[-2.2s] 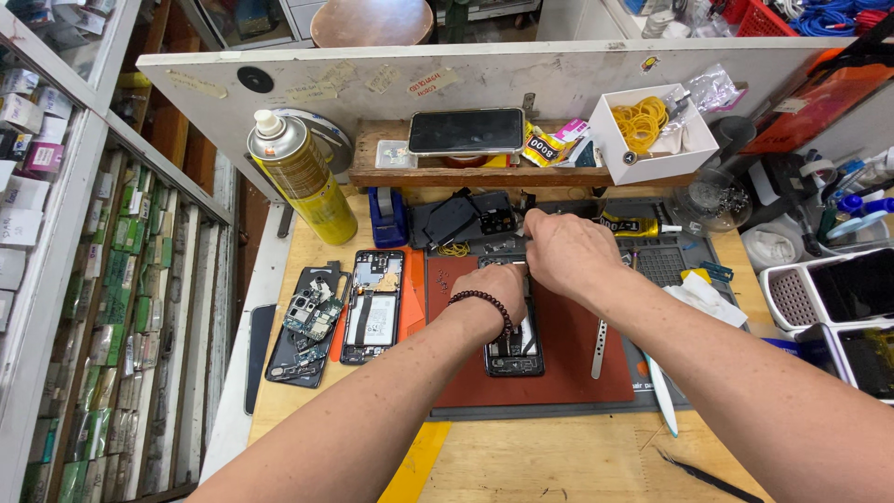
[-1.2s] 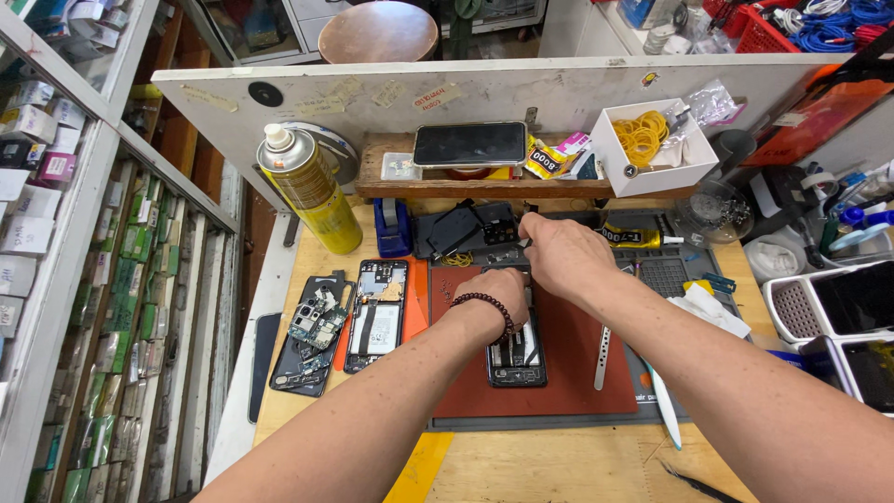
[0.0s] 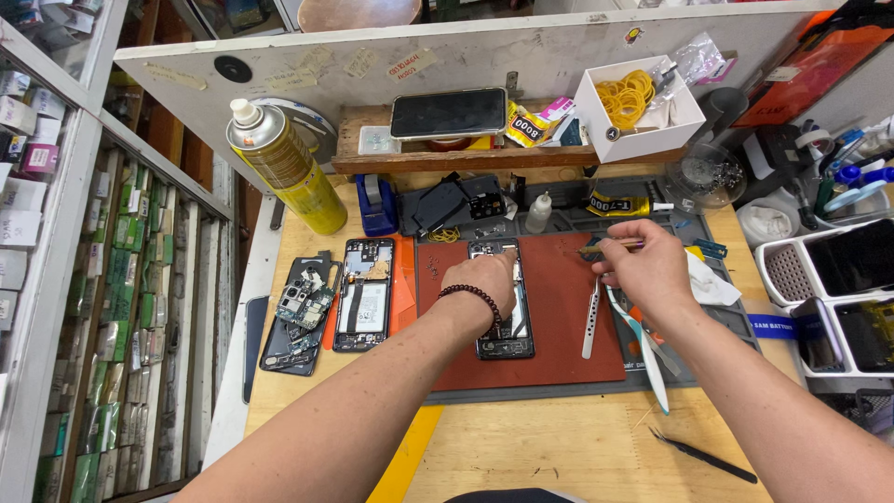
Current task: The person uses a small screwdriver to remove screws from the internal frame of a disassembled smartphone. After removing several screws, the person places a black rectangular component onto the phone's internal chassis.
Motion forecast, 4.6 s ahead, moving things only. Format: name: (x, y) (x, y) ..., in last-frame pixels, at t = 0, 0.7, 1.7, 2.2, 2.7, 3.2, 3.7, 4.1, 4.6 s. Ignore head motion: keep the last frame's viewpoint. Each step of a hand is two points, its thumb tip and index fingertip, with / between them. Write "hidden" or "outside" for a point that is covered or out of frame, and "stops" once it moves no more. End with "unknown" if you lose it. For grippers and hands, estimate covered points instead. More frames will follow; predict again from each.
small gold precision screwdriver: (612, 246) (562, 260) (546, 244) (547, 250) (539, 262) (523, 232) (498, 225) (482, 226) (479, 228)
left hand: (490, 286)/(510, 251) (519, 268)/(516, 268) (499, 265)/(492, 265) (504, 267)/(495, 270) (502, 293)/(497, 294) (480, 295)/(470, 269) (468, 303)/(470, 275) (464, 307)/(475, 281) (469, 306)/(475, 286)
right hand: (603, 243)/(607, 235) (573, 248)/(571, 247) (550, 237)/(548, 216) (553, 243)/(549, 224) (541, 264)/(529, 240) (512, 240)/(510, 220) (499, 228)/(495, 212) (483, 225)/(484, 213) (480, 215)/(482, 210)

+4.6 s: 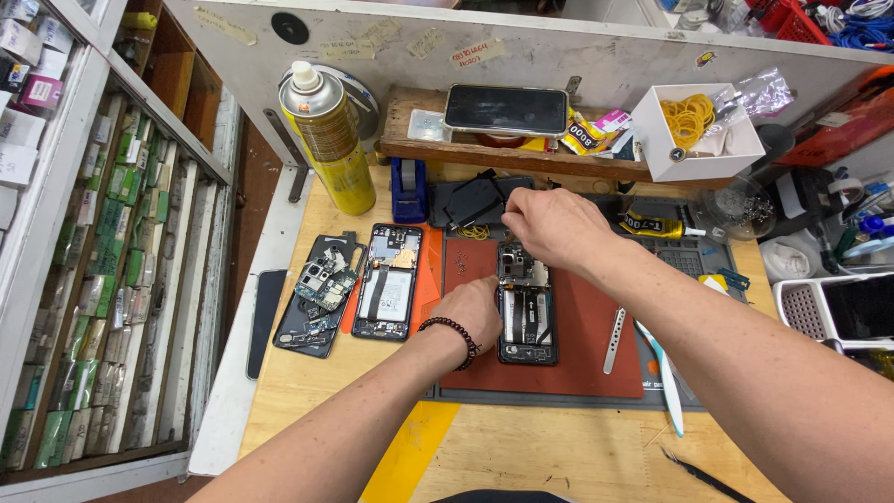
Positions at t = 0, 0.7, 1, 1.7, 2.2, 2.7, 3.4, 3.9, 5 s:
small gold precision screwdriver: (510, 233) (509, 229) (510, 227) (513, 222) (510, 223) (570, 222) (628, 262) (629, 268) (584, 272)
left hand: (489, 310)/(495, 290) (485, 308)/(493, 284) (496, 307)/(495, 295) (490, 306)/(493, 291) (487, 307)/(493, 287) (490, 307)/(492, 296) (481, 310)/(483, 282) (485, 308)/(488, 289) (532, 281)/(524, 279)
right hand: (514, 221)/(514, 216) (512, 224)/(509, 210) (515, 221)/(518, 209) (512, 220)/(514, 209) (507, 222)/(514, 208) (568, 221)/(570, 216) (630, 255)/(632, 247) (638, 260)/(639, 253) (598, 265)/(594, 250)

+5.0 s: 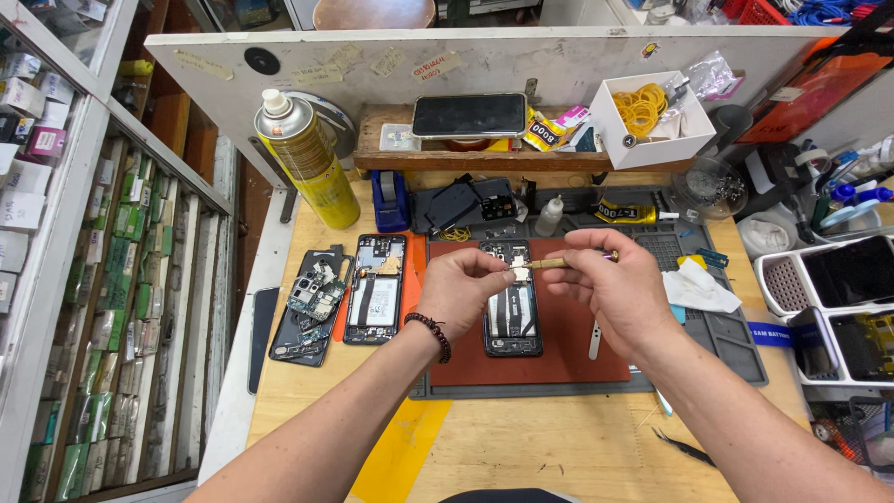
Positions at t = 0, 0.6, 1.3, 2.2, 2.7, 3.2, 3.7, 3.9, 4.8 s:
small gold precision screwdriver: (562, 261) (562, 269) (543, 234) (509, 225) (503, 219) (503, 216) (499, 216) (498, 216) (500, 224)
left hand: (513, 275)/(506, 274) (516, 287)/(509, 286) (481, 290)/(473, 261) (484, 299)/(482, 275) (475, 295)/(479, 268) (475, 298)/(477, 265) (477, 298)/(479, 270) stops
right hand: (573, 252)/(570, 240) (567, 259)/(564, 247) (540, 233)/(534, 218) (509, 232)/(513, 219) (509, 225)/(509, 212) (507, 224)/(507, 208) (502, 226)/(506, 212) (503, 226)/(504, 213) (506, 226)/(496, 211)

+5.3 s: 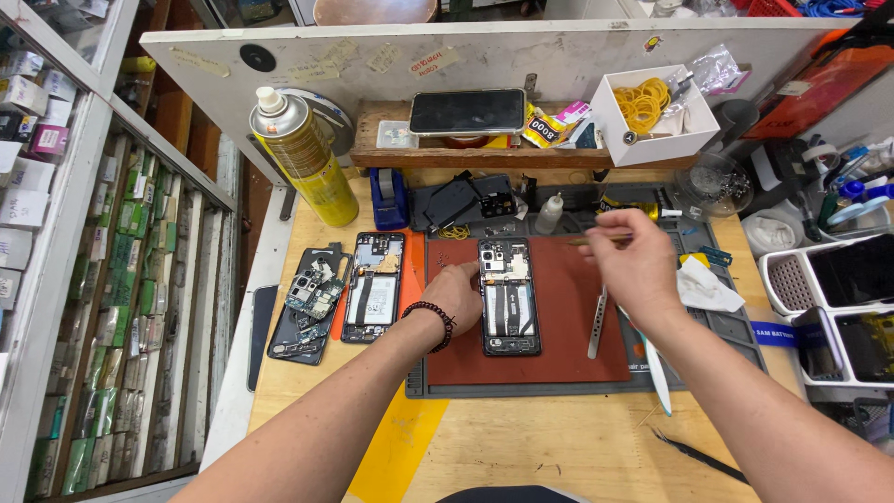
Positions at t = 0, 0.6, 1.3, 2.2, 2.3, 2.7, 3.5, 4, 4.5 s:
small gold precision screwdriver: (592, 239) (621, 245) (584, 252) (561, 268) (557, 274) (546, 270) (521, 215) (519, 215) (502, 217)
left hand: (470, 293)/(477, 265) (472, 294)/(476, 265) (519, 276)/(509, 256) (507, 287)/(503, 289) (506, 297)/(502, 300) (500, 299)/(495, 300) (486, 298)/(481, 276) stops
right hand: (592, 233)/(595, 223) (622, 238)/(625, 230) (595, 236)/(595, 231) (558, 258)/(559, 248) (552, 266)/(554, 249) (539, 265)/(534, 245) (516, 218)/(515, 200) (516, 217)/(515, 197) (498, 222)/(503, 207)

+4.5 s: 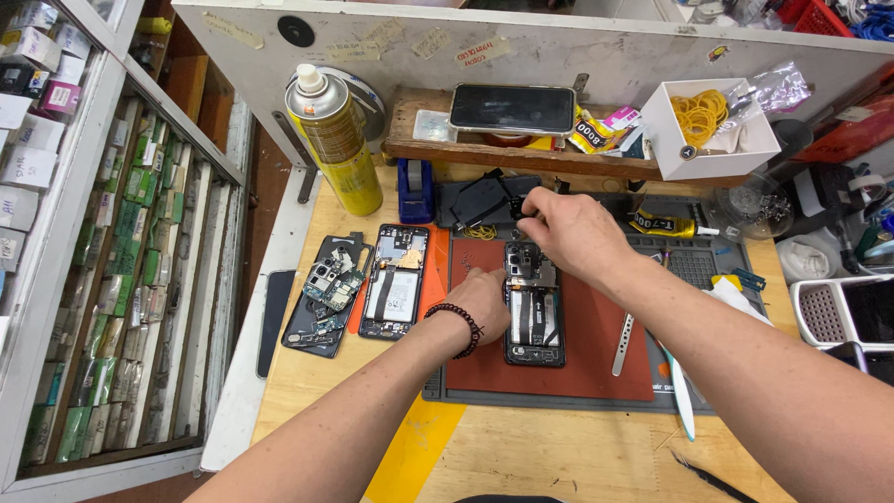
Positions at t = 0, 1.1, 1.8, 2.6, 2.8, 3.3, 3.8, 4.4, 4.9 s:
small gold precision screwdriver: (536, 224) (519, 223) (599, 274) (678, 296) stops
left hand: (509, 305)/(501, 285) (497, 306)/(497, 279) (502, 300)/(502, 288) (493, 312)/(506, 270) (491, 314)/(508, 268) (493, 310)/(503, 264) (499, 308)/(513, 264) (512, 315)/(534, 272) (498, 243)/(500, 228)
right hand: (526, 226)/(533, 211) (519, 222)/(522, 207) (607, 245)/(601, 220) (579, 312)/(540, 271) (581, 306)/(542, 266) (567, 296)/(533, 260) (577, 307)/(546, 259) (593, 329)/(582, 296) (592, 340)/(584, 303)

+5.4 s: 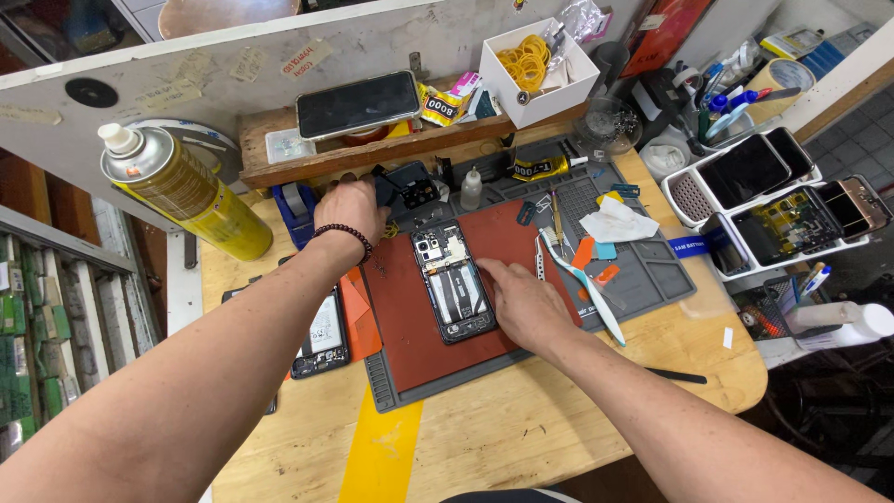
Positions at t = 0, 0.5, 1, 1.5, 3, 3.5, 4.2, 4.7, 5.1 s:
black rectangular charging coil cover: (374, 189) (371, 191) (443, 277) (439, 279) (434, 279) (439, 275) (440, 277) stops
left hand: (385, 211)/(367, 199) (366, 201)/(369, 194) (423, 275)/(423, 276) (422, 277)/(423, 280) (434, 285)/(425, 278) (436, 282)/(427, 276) (442, 283)/(431, 279) (447, 276)/(436, 276) (452, 279)/(441, 278)
right hand: (499, 286)/(482, 259) (493, 285)/(480, 259) (464, 258)/(462, 239) (465, 261)/(449, 247) (467, 268)/(451, 250) (472, 258)/(452, 239) (473, 262)/(447, 242) (475, 255)/(451, 239) (481, 262)/(455, 238)

